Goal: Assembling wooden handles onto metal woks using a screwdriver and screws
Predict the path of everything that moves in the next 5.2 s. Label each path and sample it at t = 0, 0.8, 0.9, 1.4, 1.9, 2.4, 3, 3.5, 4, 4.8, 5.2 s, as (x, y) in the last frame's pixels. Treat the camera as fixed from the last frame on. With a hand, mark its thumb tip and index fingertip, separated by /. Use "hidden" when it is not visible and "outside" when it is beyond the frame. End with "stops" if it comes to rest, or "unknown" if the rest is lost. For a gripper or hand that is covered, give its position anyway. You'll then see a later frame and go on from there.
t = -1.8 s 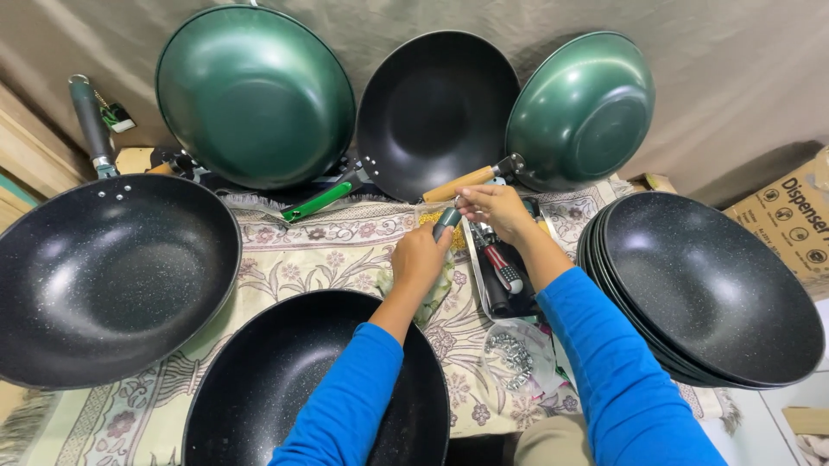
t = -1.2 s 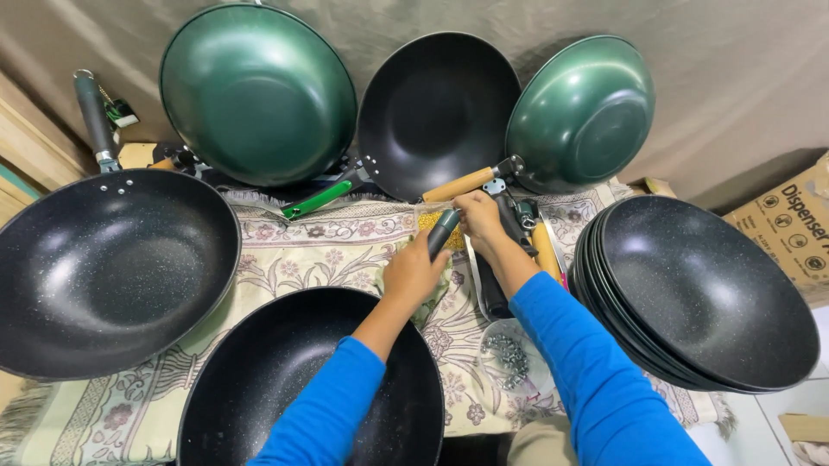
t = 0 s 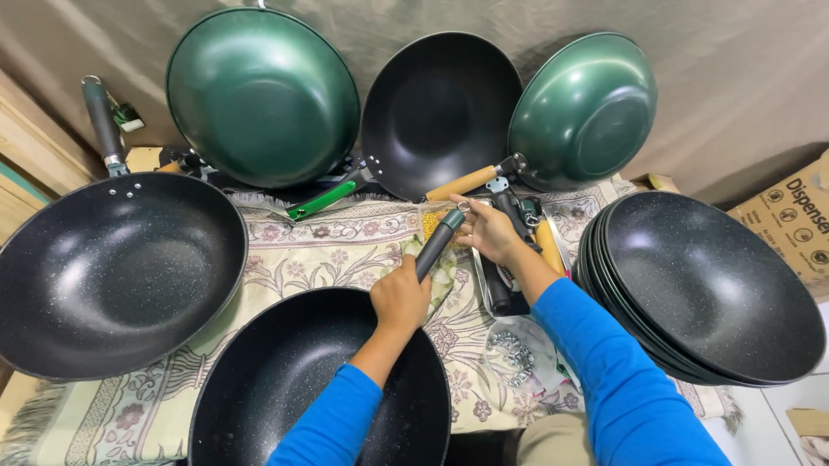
right hand: (470, 197)/(451, 194) (458, 196)/(458, 198) (457, 196)/(458, 198) (456, 200)/(460, 201) (454, 199)/(456, 200) (453, 198)/(454, 192) (469, 201)/(461, 189) (465, 201)/(456, 191) (463, 195)/(457, 192) (452, 198)/(457, 195) (469, 204)/(462, 191)

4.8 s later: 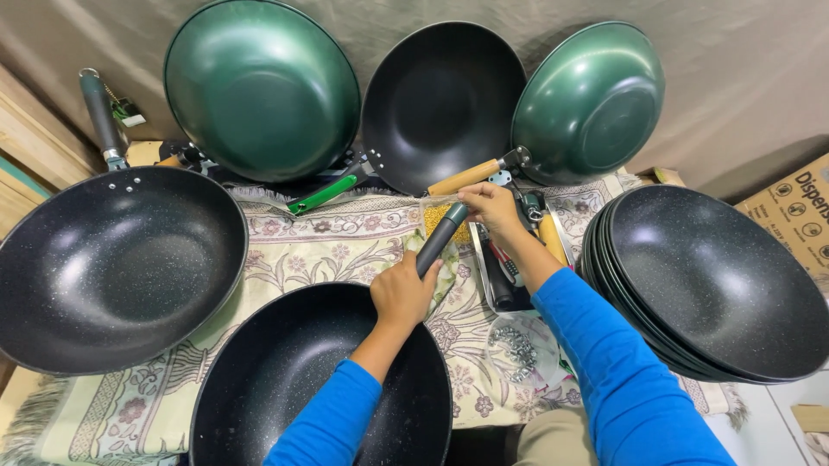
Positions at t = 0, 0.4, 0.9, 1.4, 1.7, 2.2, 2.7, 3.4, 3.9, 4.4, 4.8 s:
right hand: (455, 193)/(460, 191) (473, 199)/(465, 186) (467, 194)/(462, 190) (455, 190)/(464, 200) (454, 195)/(469, 203) (464, 182)/(473, 202) (467, 187)/(467, 192) (450, 192)/(464, 203) (468, 186)/(467, 202) (458, 191)/(467, 201) (459, 194)/(468, 197)

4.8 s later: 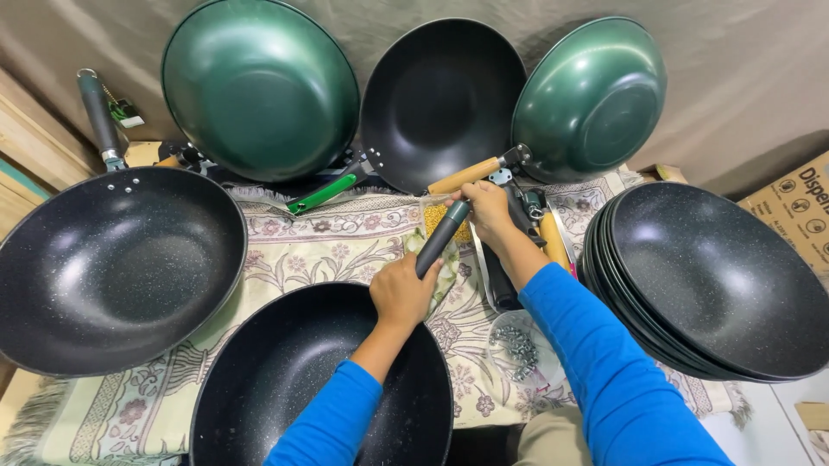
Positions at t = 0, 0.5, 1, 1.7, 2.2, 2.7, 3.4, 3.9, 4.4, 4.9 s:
left hand: (439, 263)/(416, 271) (438, 262)/(416, 272) (438, 262)/(415, 272) (439, 264)/(416, 273) (438, 263)/(416, 273) (439, 264)/(415, 274) (439, 264)/(416, 263) (438, 262)/(419, 254) stops
right hand: (458, 191)/(468, 194) (471, 180)/(465, 180) (469, 180)/(461, 189) (457, 186)/(473, 204) (469, 193)/(458, 183) (471, 190)/(460, 188) (458, 192)/(456, 184) (466, 185)/(453, 186) (456, 187)/(464, 200) (465, 178)/(467, 194)

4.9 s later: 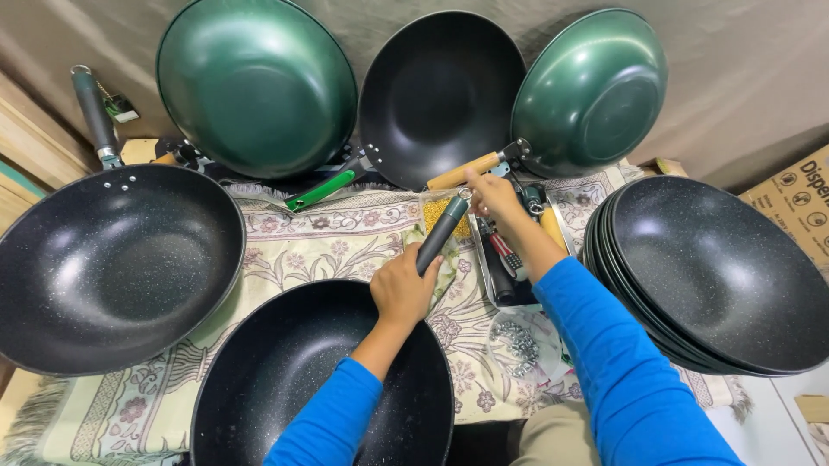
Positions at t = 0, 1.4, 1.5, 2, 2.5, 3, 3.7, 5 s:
right hand: (466, 173)/(468, 190) (461, 184)/(454, 177) (466, 182)/(454, 178) (472, 176)/(454, 187) (453, 183)/(466, 206) (474, 192)/(461, 177) (461, 187)/(460, 184) (457, 185)/(465, 197)

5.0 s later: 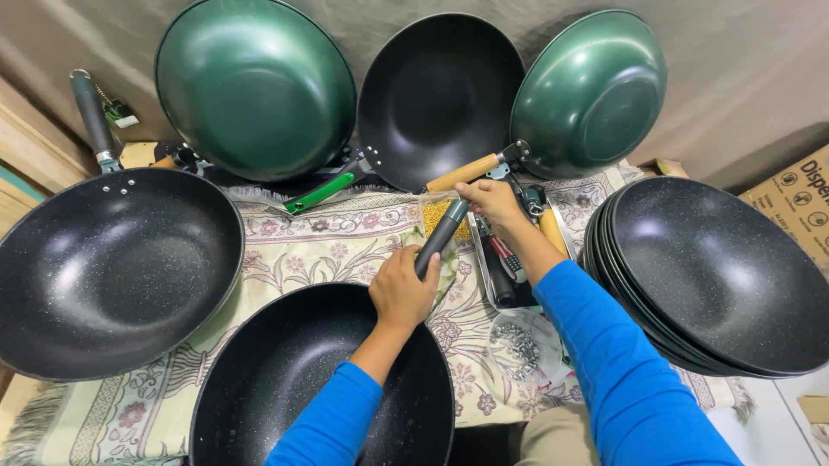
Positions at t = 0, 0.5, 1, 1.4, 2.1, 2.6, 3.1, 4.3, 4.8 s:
right hand: (456, 185)/(464, 197) (452, 187)/(452, 184) (466, 186)/(455, 186) (465, 186)/(456, 191) (453, 184)/(467, 203) (454, 185)/(474, 204) (472, 188)/(458, 173) (464, 192)/(458, 182) (455, 189)/(463, 196)

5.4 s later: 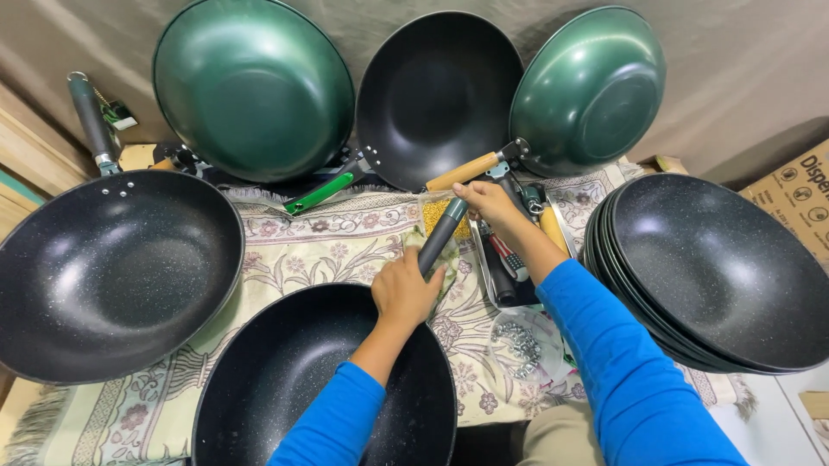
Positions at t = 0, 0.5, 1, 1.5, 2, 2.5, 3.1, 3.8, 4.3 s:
left hand: (440, 270)/(415, 253) (425, 274)/(415, 264) stops
right hand: (451, 182)/(466, 205) (453, 184)/(468, 206) (451, 187)/(464, 204) (449, 185)/(463, 198) (451, 187)/(464, 199) (453, 192)/(460, 201) (472, 178)/(452, 186) (481, 172)/(458, 191) (466, 176)/(455, 187)

